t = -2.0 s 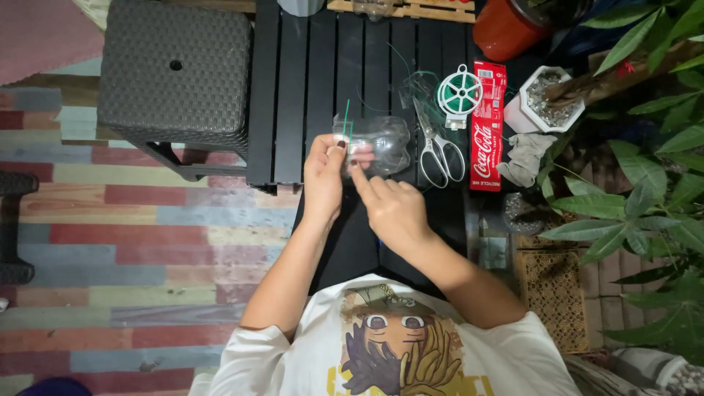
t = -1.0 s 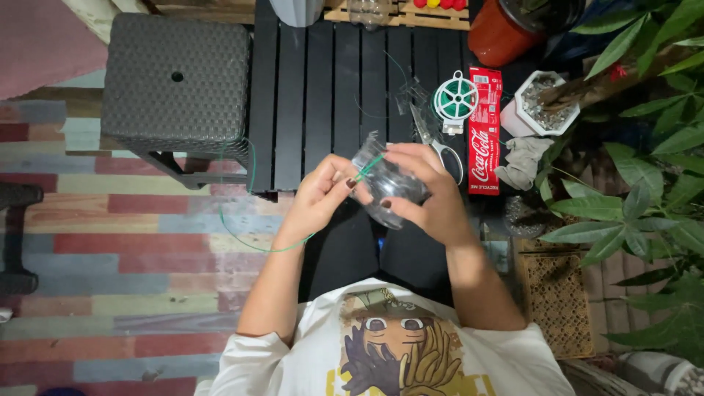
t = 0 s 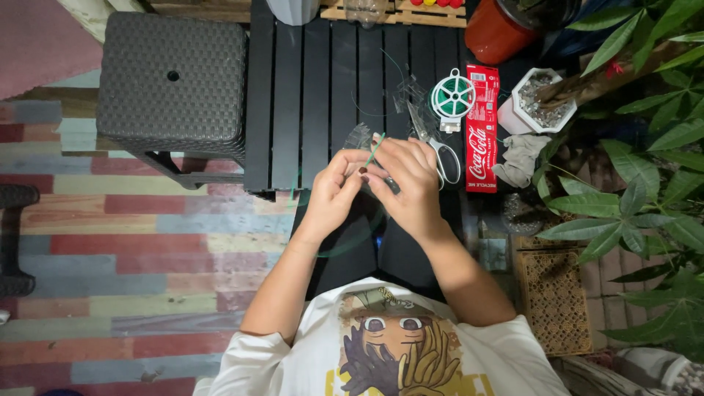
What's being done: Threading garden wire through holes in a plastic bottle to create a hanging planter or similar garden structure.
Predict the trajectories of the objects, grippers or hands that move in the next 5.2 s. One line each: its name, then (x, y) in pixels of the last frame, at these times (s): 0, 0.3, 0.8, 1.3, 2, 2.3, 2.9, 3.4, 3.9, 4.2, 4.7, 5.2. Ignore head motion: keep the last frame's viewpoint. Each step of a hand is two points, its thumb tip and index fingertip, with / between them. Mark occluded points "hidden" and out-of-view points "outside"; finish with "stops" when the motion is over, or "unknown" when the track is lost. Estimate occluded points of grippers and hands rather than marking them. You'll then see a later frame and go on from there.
clear cut plastic bottle bottom: (372, 156) (370, 154) (382, 149) (381, 149) (382, 149) (381, 150) (394, 191) (396, 215) (402, 215) (406, 209) (379, 153) (372, 128)
long green garden wire: (324, 253) (330, 265) (309, 259) (303, 256) (304, 257) (304, 259) (283, 261) (287, 250) (290, 247) (289, 245) (286, 248) (296, 242)
left hand: (368, 171)/(379, 156) (365, 170)/(376, 155) (354, 165)/(365, 150) (352, 164)/(362, 148) (356, 164)/(364, 151) (353, 164)/(363, 153) (366, 188)/(375, 178) (359, 200)/(367, 197) (366, 198)/(378, 188) (373, 193)/(384, 187) (364, 166)/(374, 156) (347, 146)/(349, 135)
right hand: (365, 173)/(369, 147) (371, 163)/(370, 152) (363, 176)/(363, 179) (362, 177)/(362, 180) (361, 181)/(362, 181) (365, 181)/(362, 182) (393, 155)/(392, 145) (398, 178)/(389, 155) (399, 168)/(394, 160) (401, 160)/(396, 154) (406, 137)/(406, 118) (353, 185)/(351, 182)

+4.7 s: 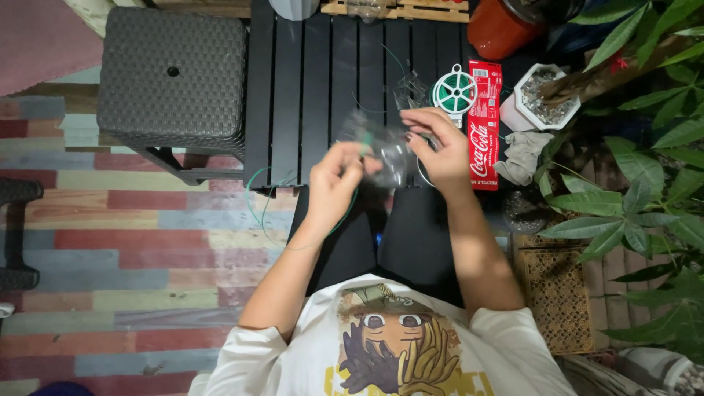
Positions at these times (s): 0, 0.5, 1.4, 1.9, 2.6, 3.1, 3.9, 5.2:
clear cut plastic bottle bottom: (378, 150) (371, 124) (350, 119) (342, 116) (348, 118) (344, 127) (342, 106) (355, 114)
long green garden wire: (284, 244) (295, 238) (372, 159) (372, 160) (376, 162) (377, 169) (366, 196) (378, 163)
left hand: (363, 163)/(373, 152) (346, 142)/(348, 131) (316, 132)/(319, 126) (322, 134)/(328, 123) (333, 138)/(340, 129) (336, 146)/(336, 135) (352, 138)/(364, 122) (323, 101)/(327, 108)
right hand: (406, 133)/(405, 114) (352, 182)/(350, 178) (383, 137)/(381, 130) (380, 133)/(377, 122) (388, 134)/(385, 121) (391, 139)/(389, 121) (379, 199)/(371, 191) (400, 120)/(392, 118)

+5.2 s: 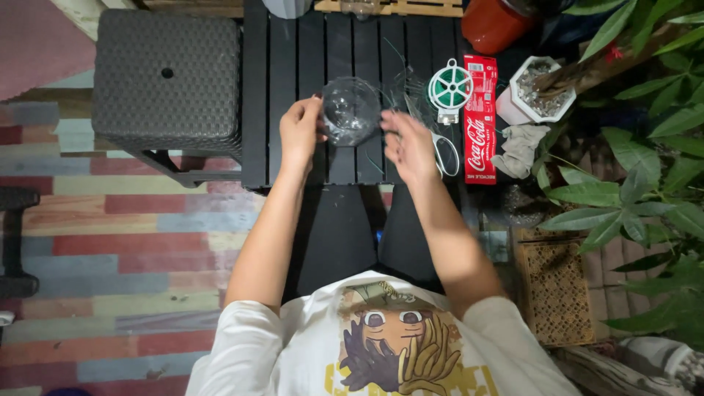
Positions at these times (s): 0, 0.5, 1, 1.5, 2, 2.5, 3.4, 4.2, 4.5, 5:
long green garden wire: (374, 160) (378, 143) (379, 143) (382, 146) (384, 148) (383, 147) (380, 135) (380, 136) (386, 136) (430, 115)
left hand: (318, 98)/(322, 105) (325, 102)/(325, 103) (327, 84)/(326, 97) (348, 97)/(343, 98) (331, 105)/(339, 92) (327, 85)/(314, 79) (327, 117)/(323, 119) (335, 121)/(323, 117) (331, 112)/(319, 114) (312, 167)/(321, 165)
right hand: (395, 115)/(387, 114) (373, 99)/(375, 96) (372, 102)/(374, 99) (371, 103)/(373, 100) (370, 114)/(374, 114) (373, 114)/(377, 114) (374, 114)/(375, 116) (373, 117)/(377, 119) (381, 106)/(381, 112) (475, 100)/(479, 94)

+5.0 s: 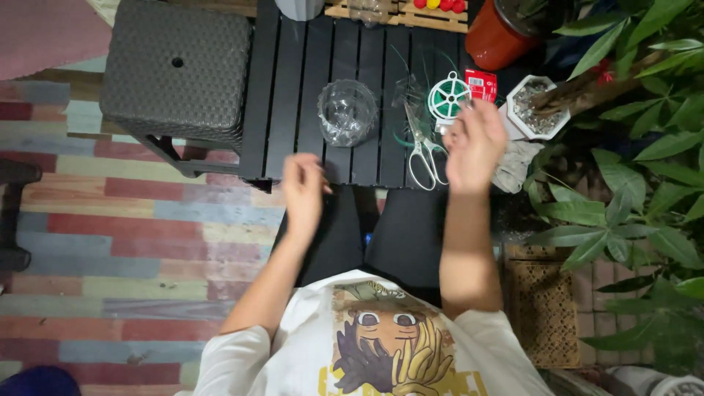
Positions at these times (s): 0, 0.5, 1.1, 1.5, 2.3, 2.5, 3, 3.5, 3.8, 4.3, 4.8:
long green garden wire: (424, 121) (398, 150) (394, 224) (382, 220) (371, 155) (364, 151) (357, 12) (347, 8) (351, 17) (392, 27) (398, 43)
left hand: (307, 162)/(315, 161) (415, 200)/(438, 178) (357, 229)/(371, 227) (358, 225)/(364, 223) (227, 172)/(237, 179) (210, 166)/(220, 171) (200, 78)/(200, 70) (270, 71)/(275, 70) (296, 72)/(299, 77) (313, 68)/(299, 76) (327, 100)/(323, 104)
right hand: (468, 110)/(472, 104) (423, 233)/(419, 237) (417, 219)/(410, 216) (407, 219)/(398, 219) (507, 141)/(504, 142) (507, 141)/(502, 145) (508, 50)/(504, 46) (414, 56)/(412, 58) (412, 75)/(419, 48) (389, 92)/(380, 96) (364, 96)/(363, 96)

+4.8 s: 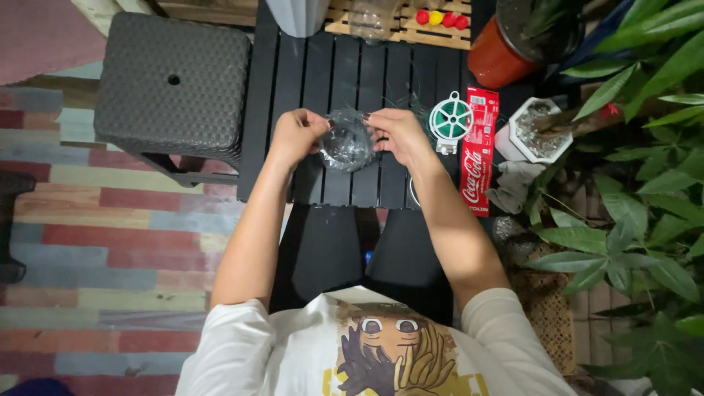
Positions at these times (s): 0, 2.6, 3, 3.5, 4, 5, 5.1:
long green garden wire: (401, 66) (415, 91) stops
short green garden wire: (408, 110) (408, 110) (408, 110) (387, 149) (465, 158) (373, 211) (374, 211)
left hand: (329, 124)/(324, 126) (296, 119)/(287, 113) (264, 175)/(264, 169) (316, 232)/(312, 214) (376, 250)/(381, 240) (311, 191)/(307, 188) (311, 192)/(311, 186)
right hand: (366, 119)/(365, 118) (509, 310)/(503, 334) (377, 170)/(378, 166) (399, 168)/(393, 169) (481, 152)/(473, 148) (430, 176)/(422, 173) (427, 178)/(419, 175)

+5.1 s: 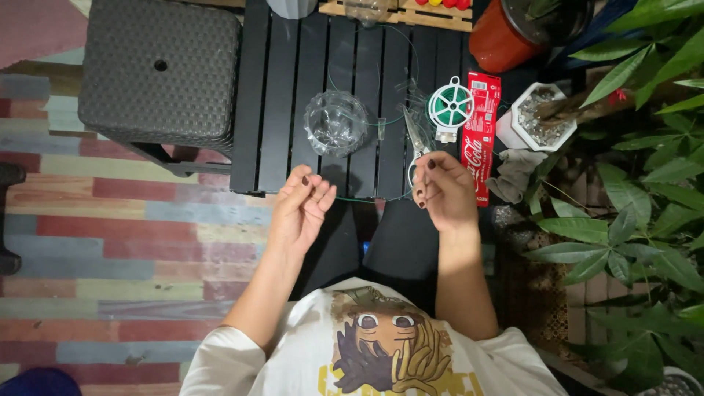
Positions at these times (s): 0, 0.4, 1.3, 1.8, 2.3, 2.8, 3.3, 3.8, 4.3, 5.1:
short green garden wire: (374, 200) (370, 214) (364, 231) (363, 233) (364, 232) (363, 225) (372, 220) (378, 240) (390, 236) (385, 223)
left hand: (308, 179)/(308, 173) (330, 178)/(330, 172) (368, 178)/(370, 175) (366, 180)/(366, 174) (366, 181)/(368, 176) (366, 178)/(366, 172) (330, 166)/(327, 158) (352, 180)/(352, 169) (363, 188)/(365, 175) (364, 189)/(368, 170)
right hand: (429, 164)/(420, 161) (413, 167)/(405, 157) (380, 193)/(375, 188) (377, 195)/(376, 192) (375, 201)/(370, 197) (380, 189)/(379, 185) (417, 169)/(415, 158) (408, 183)/(395, 171) (400, 174)/(397, 167) (394, 173)/(395, 169)

